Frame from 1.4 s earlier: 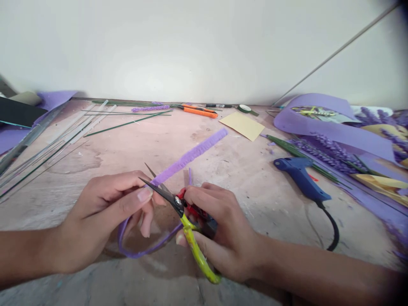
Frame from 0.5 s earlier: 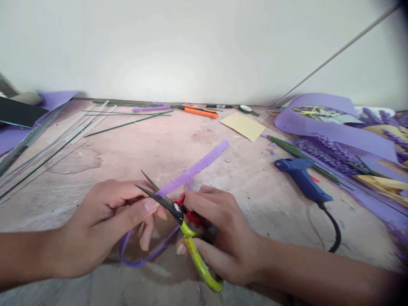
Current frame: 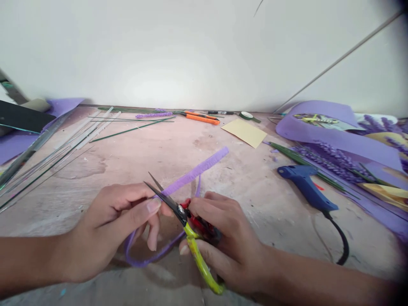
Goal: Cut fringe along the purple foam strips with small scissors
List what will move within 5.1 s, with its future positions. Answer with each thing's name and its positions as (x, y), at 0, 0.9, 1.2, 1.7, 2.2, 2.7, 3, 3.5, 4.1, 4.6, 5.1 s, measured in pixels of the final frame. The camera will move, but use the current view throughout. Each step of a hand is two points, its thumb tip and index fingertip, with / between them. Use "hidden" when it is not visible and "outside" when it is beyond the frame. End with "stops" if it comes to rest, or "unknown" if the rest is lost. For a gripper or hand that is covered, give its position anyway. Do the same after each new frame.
scissors with yellow and red handles: (185, 222) (184, 225) (184, 225) (187, 232) (186, 224) stops
narrow purple foam strip: (163, 194) (162, 199) (163, 199) (167, 206) (159, 193) (164, 198) (164, 197) (165, 198) (160, 201) (162, 202) (163, 197)
left hand: (160, 200)/(159, 232) (161, 203)/(158, 243) (158, 205)/(157, 245) (164, 210)/(161, 250) (157, 200)/(159, 229) (163, 204)/(161, 239) (160, 205)/(157, 239) (160, 207)/(156, 238) (159, 207)/(156, 244) (158, 211)/(155, 250) (159, 209)/(159, 240)
right hand: (174, 238)/(201, 238) (172, 247)/(190, 236) (171, 245)/(197, 238) (180, 256)/(202, 246) (173, 244)/(198, 238) (176, 248)/(196, 236) (176, 245)/(203, 241) (177, 248)/(207, 244) (176, 251)/(195, 240) (176, 248)/(194, 240) (179, 248)/(203, 244)

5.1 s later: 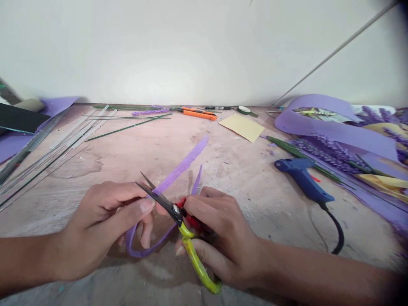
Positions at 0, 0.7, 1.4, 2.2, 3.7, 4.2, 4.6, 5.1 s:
left hand: (153, 204)/(153, 235) (141, 165)/(137, 201) (156, 194)/(154, 225) (153, 199)/(152, 235) (157, 201)/(151, 233) (155, 201)/(152, 227) (156, 199)/(159, 220) (151, 195)/(147, 229)
right hand: (173, 241)/(198, 237) (172, 231)/(203, 234) (171, 232)/(202, 232) (176, 241)/(194, 234) (169, 239)/(194, 232) (171, 235)/(197, 234) stops

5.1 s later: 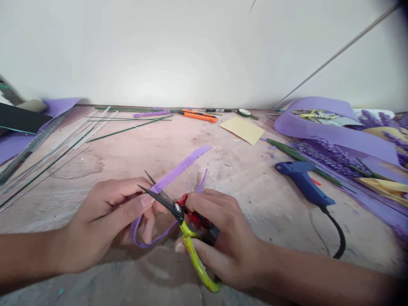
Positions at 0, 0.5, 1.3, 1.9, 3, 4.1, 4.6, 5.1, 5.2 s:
narrow purple foam strip: (156, 190) (159, 191) (159, 193) (160, 194) (159, 192) (162, 200) (162, 198) (159, 189) (155, 190)
left hand: (152, 196)/(148, 231) (153, 200)/(147, 235) (152, 201)/(155, 227) (158, 204)/(149, 238) (157, 203)/(147, 242) (155, 209)/(157, 238) (158, 209)/(157, 241) (154, 197)/(156, 228) (155, 196)/(149, 236)
right hand: (172, 235)/(197, 233) (173, 233)/(199, 235) (171, 245)/(199, 235) (171, 241)/(199, 239) (169, 237)/(197, 234) (177, 245)/(200, 240) (175, 250)/(201, 241) (171, 238)/(200, 235) (168, 242)/(200, 237)

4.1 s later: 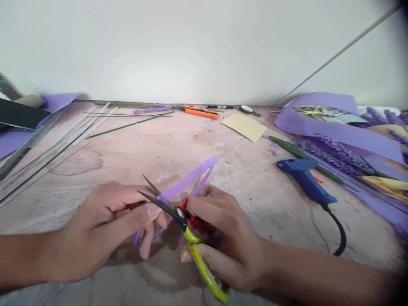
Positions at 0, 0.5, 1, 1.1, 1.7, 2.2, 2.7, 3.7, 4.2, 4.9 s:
scissors with yellow and red handles: (184, 224) (183, 223) (184, 215) (184, 219) (183, 220) (183, 220) (183, 216) (184, 222) stops
narrow purple foam strip: (163, 197) (163, 195) (159, 186) (155, 187) (160, 189) (161, 191) (161, 188) (160, 190) (162, 194) (159, 193)
left hand: (155, 207)/(158, 236) (159, 206)/(157, 239) (154, 194)/(157, 225) (156, 194)/(149, 234) (154, 196)/(156, 228) (158, 200)/(158, 226) (158, 196)/(164, 220) (158, 203)/(158, 230) (161, 202)/(168, 227) (161, 198)/(162, 240)
right hand: (178, 243)/(201, 238) (176, 249)/(202, 239) (172, 235)/(201, 233) (169, 240)/(201, 234) (176, 243)/(204, 238) (175, 242)/(204, 239) (172, 232)/(204, 234) (175, 243)/(202, 238) (177, 248)/(204, 241) (171, 242)/(201, 234)

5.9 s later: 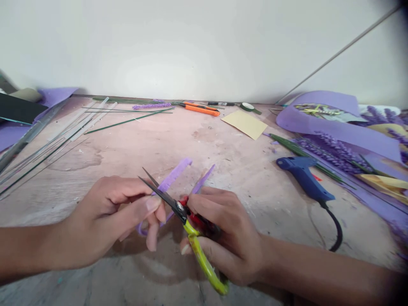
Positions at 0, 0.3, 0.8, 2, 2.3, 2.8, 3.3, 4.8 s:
narrow purple foam strip: (162, 189) (157, 181) (160, 186) (156, 184) (160, 186) (162, 188) (151, 180) (157, 183)
left hand: (162, 202)/(163, 229) (157, 190)/(157, 222) (157, 196)/(159, 227) (155, 191)/(148, 231) (159, 194)/(153, 230) (161, 200)/(170, 218) (153, 185)/(154, 212) (154, 190)/(153, 215)
right hand: (179, 244)/(205, 235) (172, 239)/(200, 231) (171, 240)/(199, 230) (169, 238)/(192, 227) (174, 238)/(193, 230) (176, 242)/(198, 232) (168, 233)/(195, 227) (169, 231)/(195, 225)

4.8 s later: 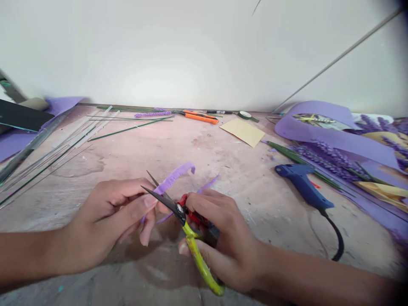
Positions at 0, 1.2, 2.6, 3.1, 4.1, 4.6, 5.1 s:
narrow purple foam strip: (159, 190) (164, 193) (164, 197) (160, 196) (162, 193) stops
left hand: (156, 197)/(155, 222) (159, 203)/(159, 228) (161, 205)/(155, 237) (158, 202)/(153, 233) (159, 202)/(151, 239) (159, 202)/(149, 244) (160, 203)/(165, 228)
right hand: (170, 238)/(195, 232) (175, 245)/(202, 240) (178, 253)/(199, 240) (171, 254)/(197, 237) (173, 243)/(201, 238) (173, 244)/(198, 238) (176, 247)/(199, 241)

